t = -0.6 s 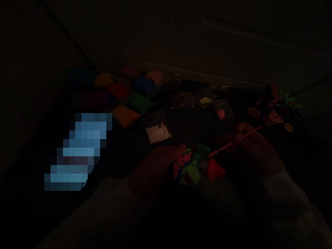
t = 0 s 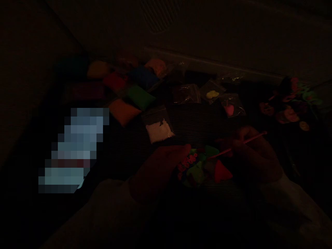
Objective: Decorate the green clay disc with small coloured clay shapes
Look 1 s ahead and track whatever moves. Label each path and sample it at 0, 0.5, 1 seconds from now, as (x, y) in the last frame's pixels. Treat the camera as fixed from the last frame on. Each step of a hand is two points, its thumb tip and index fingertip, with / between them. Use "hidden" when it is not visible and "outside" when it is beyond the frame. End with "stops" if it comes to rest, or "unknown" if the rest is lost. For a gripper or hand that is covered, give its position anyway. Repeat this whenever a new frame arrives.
left hand: (193, 150)/(199, 162) (195, 150)/(201, 164) (196, 165)/(200, 163)

